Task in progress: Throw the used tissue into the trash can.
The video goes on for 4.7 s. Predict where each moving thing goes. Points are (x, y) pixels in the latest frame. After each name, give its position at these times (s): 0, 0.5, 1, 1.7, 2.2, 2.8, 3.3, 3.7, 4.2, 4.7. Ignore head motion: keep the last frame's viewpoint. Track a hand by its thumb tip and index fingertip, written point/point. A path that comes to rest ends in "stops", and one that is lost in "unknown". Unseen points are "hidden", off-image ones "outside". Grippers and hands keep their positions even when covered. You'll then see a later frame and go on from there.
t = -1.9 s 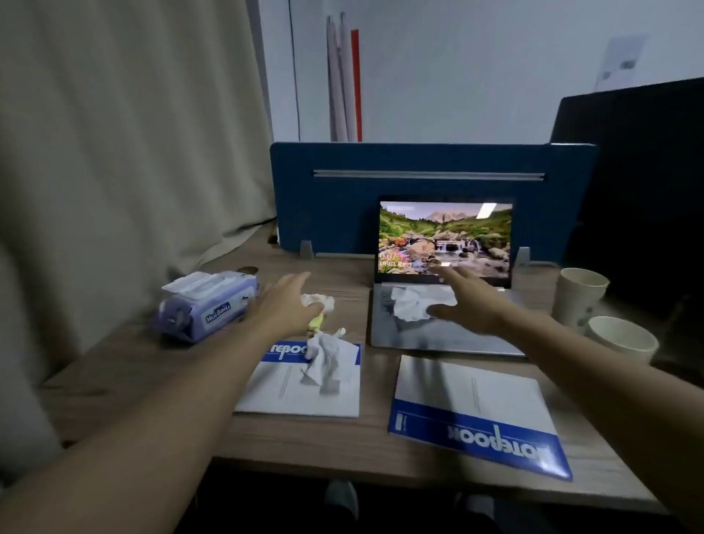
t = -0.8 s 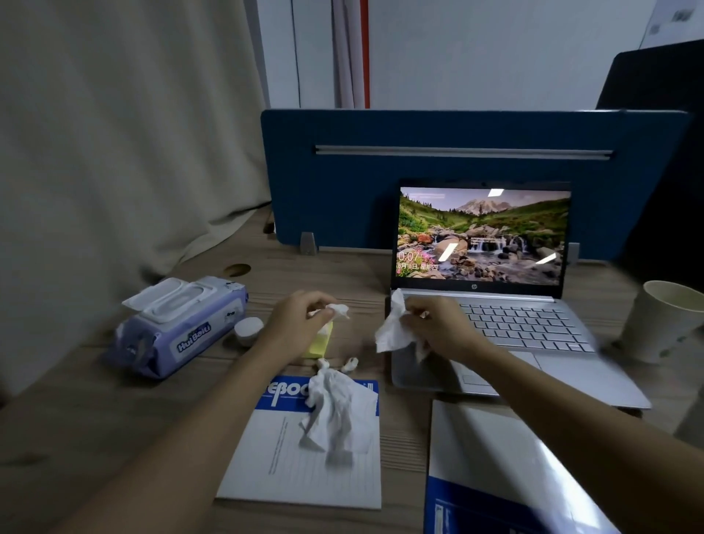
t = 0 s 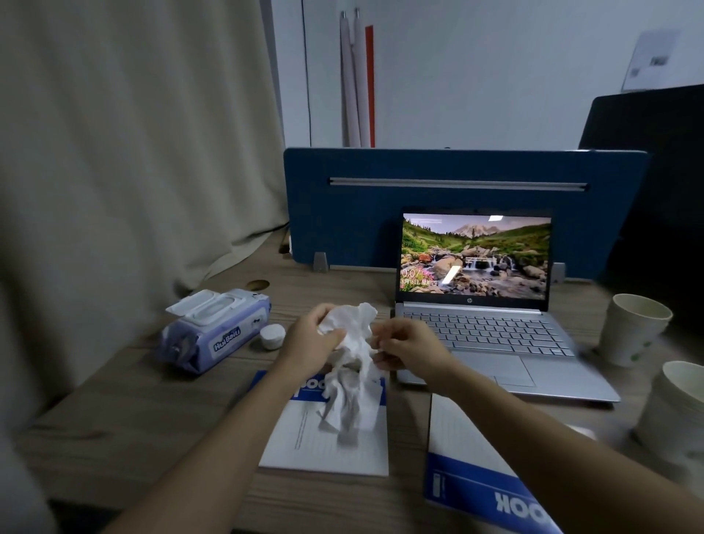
crumpled white tissue: (351, 329) (316, 338) (310, 346) (308, 366) (327, 360) hidden hidden hidden hidden hidden
large crumpled white tissue: (352, 401) (345, 412) (352, 395) (362, 334) (382, 320) (342, 358) (349, 373) (368, 364) (430, 378) (586, 489)
left hand: (343, 329)/(345, 315) (295, 333)/(297, 323) (298, 349)/(295, 334) (301, 322)/(302, 334) (301, 324)/(304, 341) (321, 333)/(326, 346) (333, 363)/(325, 362) (356, 349)/(353, 340) (408, 374)/(389, 339) (565, 475)/(564, 437)
right hand: (385, 342)/(374, 337) (358, 404)/(350, 383) (368, 380)/(364, 381) (387, 318)/(381, 317) (402, 314)/(399, 311) (368, 344)/(354, 343) (372, 354)/(360, 352) (377, 360)/(369, 358) (438, 377)/(433, 370) (584, 472)/(574, 452)

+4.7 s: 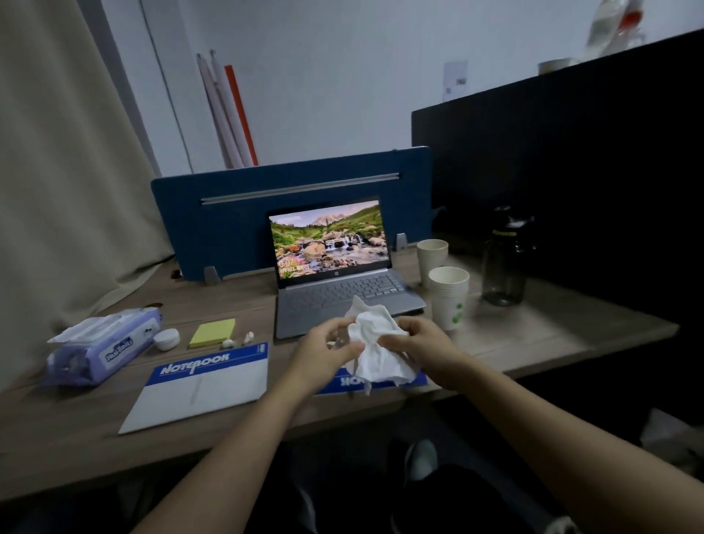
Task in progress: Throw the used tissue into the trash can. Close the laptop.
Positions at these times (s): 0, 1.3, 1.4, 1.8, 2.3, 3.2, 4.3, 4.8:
large crumpled white tissue: (376, 345) outside outside outside outside outside hidden hidden
blue and white notebook: (354, 381) (354, 381) (354, 381) (354, 381) (354, 381) (354, 381) (348, 354) (286, 358)
left hand: (365, 341)/(360, 320) outside outside outside outside/(594, 528) (438, 396)/(442, 383) (302, 350)/(288, 319) (231, 356)/(217, 331)
right hand: (379, 338)/(376, 332) outside outside outside outside (466, 393)/(468, 397) (387, 334)/(390, 325) (333, 334)/(330, 321)

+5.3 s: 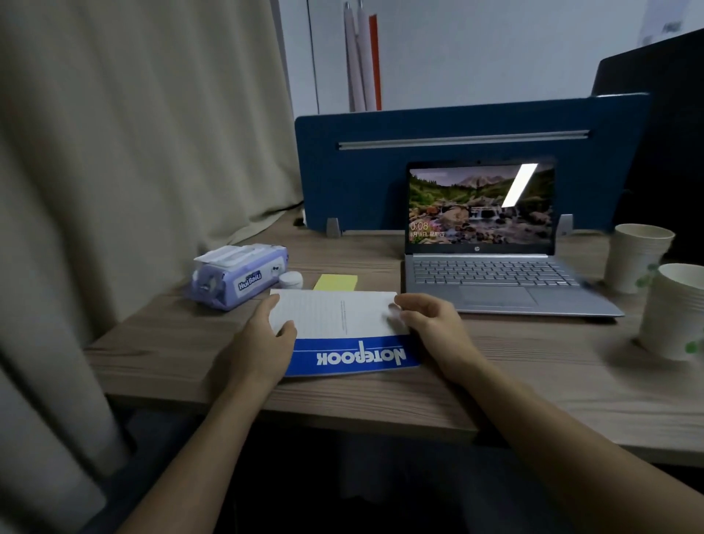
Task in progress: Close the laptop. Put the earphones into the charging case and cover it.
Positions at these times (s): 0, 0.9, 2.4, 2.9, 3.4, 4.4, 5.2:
blue and white notebook: (341, 331) (348, 349) stops
silver HP laptop: (485, 251) (485, 251) (483, 247) (486, 269) (497, 279) (471, 246) (473, 247)
left hand: (288, 318)/(275, 294) (427, 286)/(424, 262) (427, 264)/(408, 235) (405, 233)/(413, 229) (424, 247)/(434, 259) (437, 264)/(429, 255) (351, 266)/(356, 262)
right hand: (398, 309)/(393, 298) (489, 282)/(477, 265) (479, 173)/(487, 151) (493, 263)/(501, 244) (487, 309)/(487, 287) (461, 266)/(461, 252) (406, 299)/(404, 292)

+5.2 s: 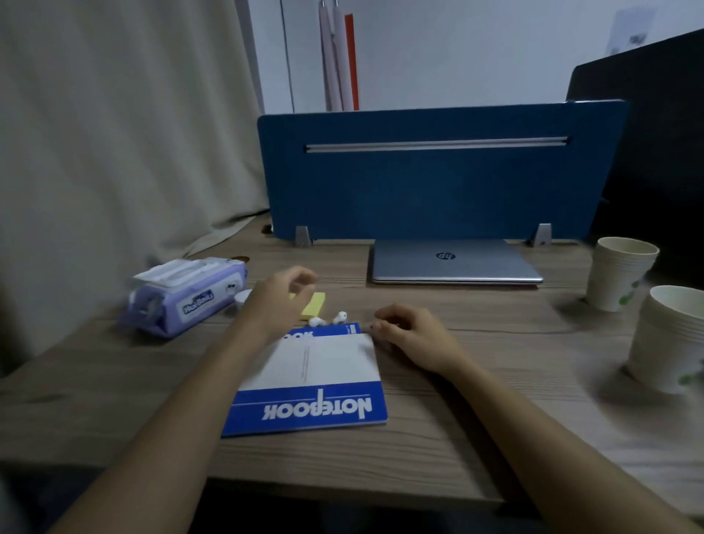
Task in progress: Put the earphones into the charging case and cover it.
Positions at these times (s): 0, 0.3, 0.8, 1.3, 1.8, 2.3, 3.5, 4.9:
white earphone charging case: (243, 297) (243, 297) (259, 294) (330, 284) (329, 284) (333, 283) (334, 289) (334, 289)
white earbud: (340, 317) (340, 317) (340, 317) (340, 317) (340, 317) (340, 317) (340, 316) (338, 281)
left hand: (313, 286)/(319, 280) (241, 316)/(239, 295) (267, 299)/(259, 275) (339, 292)/(333, 271) (334, 293)/(329, 271) (322, 269)/(325, 267) (311, 296)/(320, 281) (311, 297)/(319, 281)
right hand: (375, 322)/(374, 313) (344, 315)/(342, 306) (345, 289)/(340, 289) (344, 284)/(341, 282) (338, 288)/(338, 281) (345, 289)/(343, 282) (345, 312)/(344, 303) (337, 286)/(337, 279)

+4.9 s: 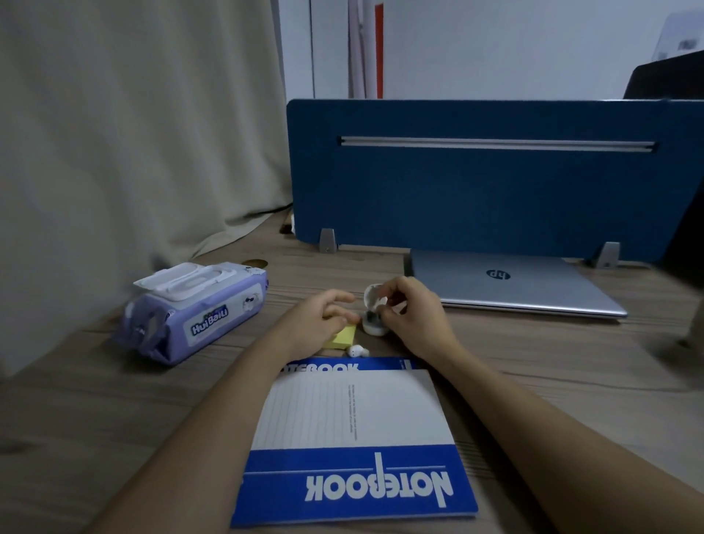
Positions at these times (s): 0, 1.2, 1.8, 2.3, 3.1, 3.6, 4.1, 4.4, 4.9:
white earbud: (381, 303) (376, 315) (373, 316) (373, 316) (373, 316) (373, 316) hidden hidden hidden
white earbud: (357, 351) (357, 351) (356, 351) (392, 311) (384, 313) (384, 316) hidden hidden hidden
left hand: (345, 319)/(355, 299) (342, 320)/(357, 293) (323, 309)/(340, 292) (327, 309)/(343, 292) (329, 316)/(348, 300) (332, 316)/(351, 298) (332, 315)/(349, 297) (334, 315)/(350, 296) (353, 348)/(343, 300)
right hand: (378, 308)/(380, 300) (385, 312)/(376, 293) (360, 351)/(366, 351) (396, 313)/(401, 313) (382, 312)/(393, 314) (392, 307)/(392, 275) (383, 310)/(377, 277) (375, 320)/(374, 288) (372, 327)/(373, 308)

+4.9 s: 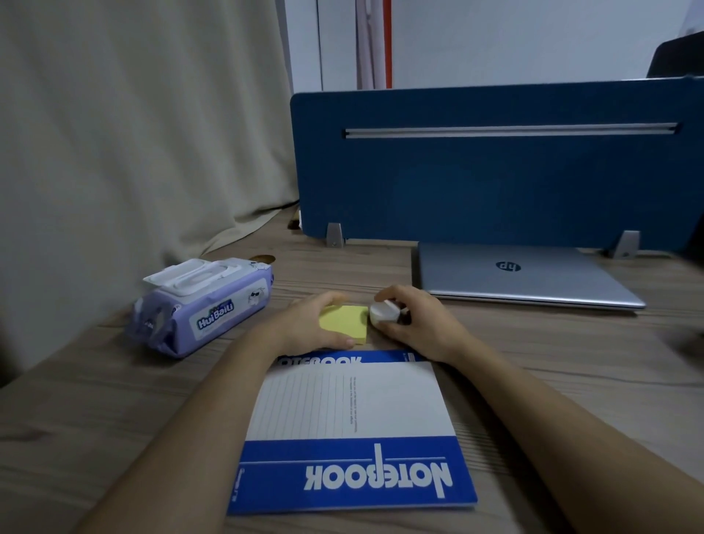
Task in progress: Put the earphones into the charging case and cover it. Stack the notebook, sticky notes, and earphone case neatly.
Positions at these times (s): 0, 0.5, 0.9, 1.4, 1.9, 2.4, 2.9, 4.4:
blue and white notebook: (352, 434) (352, 434) (352, 434) (352, 434) (348, 422) (360, 421) (415, 355) (386, 355)
blue and white notebook: (348, 357) (348, 357) (348, 357) (348, 357) (348, 357) (348, 357) (318, 434) (366, 426)
white earphone charging case: (384, 313) (464, 330) (551, 337) (553, 340) stops
yellow sticky note pad: (345, 323) (378, 324) (479, 334) (495, 341) stops
left hand: (356, 342)/(347, 294) (379, 340)/(370, 300) (474, 351)/(461, 308) (385, 332)/(380, 303) (312, 388)/(308, 349) (294, 365)/(292, 348) (299, 377)/(277, 369) (317, 355)/(326, 347)
right hand: (376, 321)/(377, 302) (450, 339)/(451, 317) (536, 347)/(533, 325) (505, 346)/(501, 317) (411, 413)/(412, 348) (426, 393)/(424, 364) (490, 351)/(498, 357) (446, 393)/(436, 376)

